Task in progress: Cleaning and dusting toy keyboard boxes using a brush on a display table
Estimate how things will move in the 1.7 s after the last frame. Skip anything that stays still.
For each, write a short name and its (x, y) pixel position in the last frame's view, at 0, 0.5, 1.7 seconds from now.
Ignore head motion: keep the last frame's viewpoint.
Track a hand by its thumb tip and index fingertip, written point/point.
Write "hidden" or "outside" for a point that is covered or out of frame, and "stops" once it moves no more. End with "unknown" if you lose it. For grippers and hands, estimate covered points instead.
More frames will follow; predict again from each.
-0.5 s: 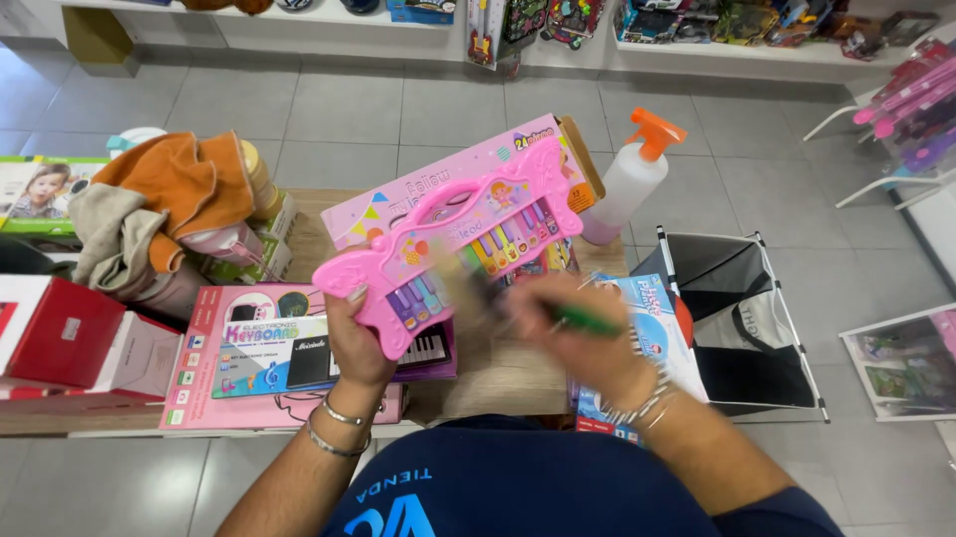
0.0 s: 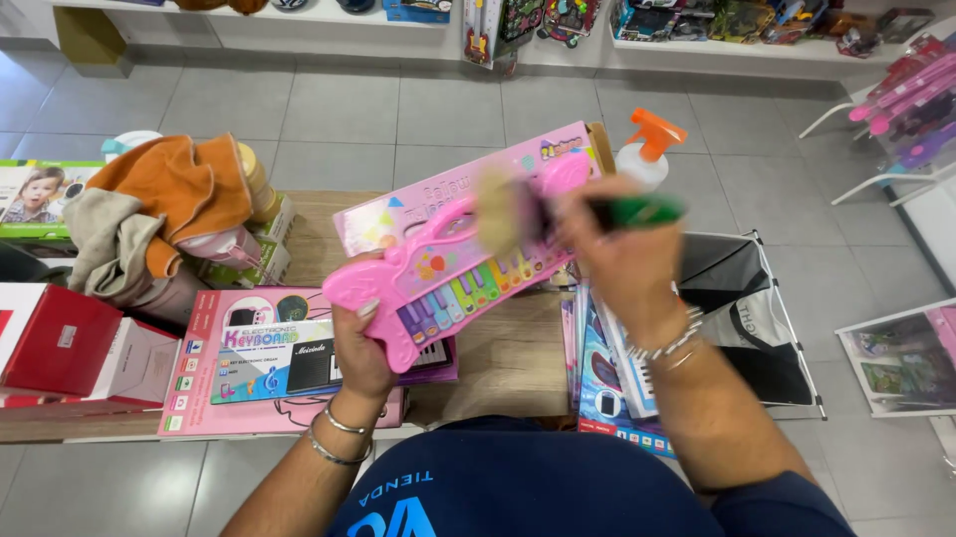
pink toy keyboard: (456, 265) (428, 247) (409, 268)
green-handled paint brush: (568, 213) (613, 224) (502, 382)
left hand: (362, 297)/(371, 273) (337, 287)/(343, 274) (301, 300)/(303, 262)
right hand: (564, 198)/(569, 202) (599, 210)/(604, 218) (515, 369)/(505, 358)

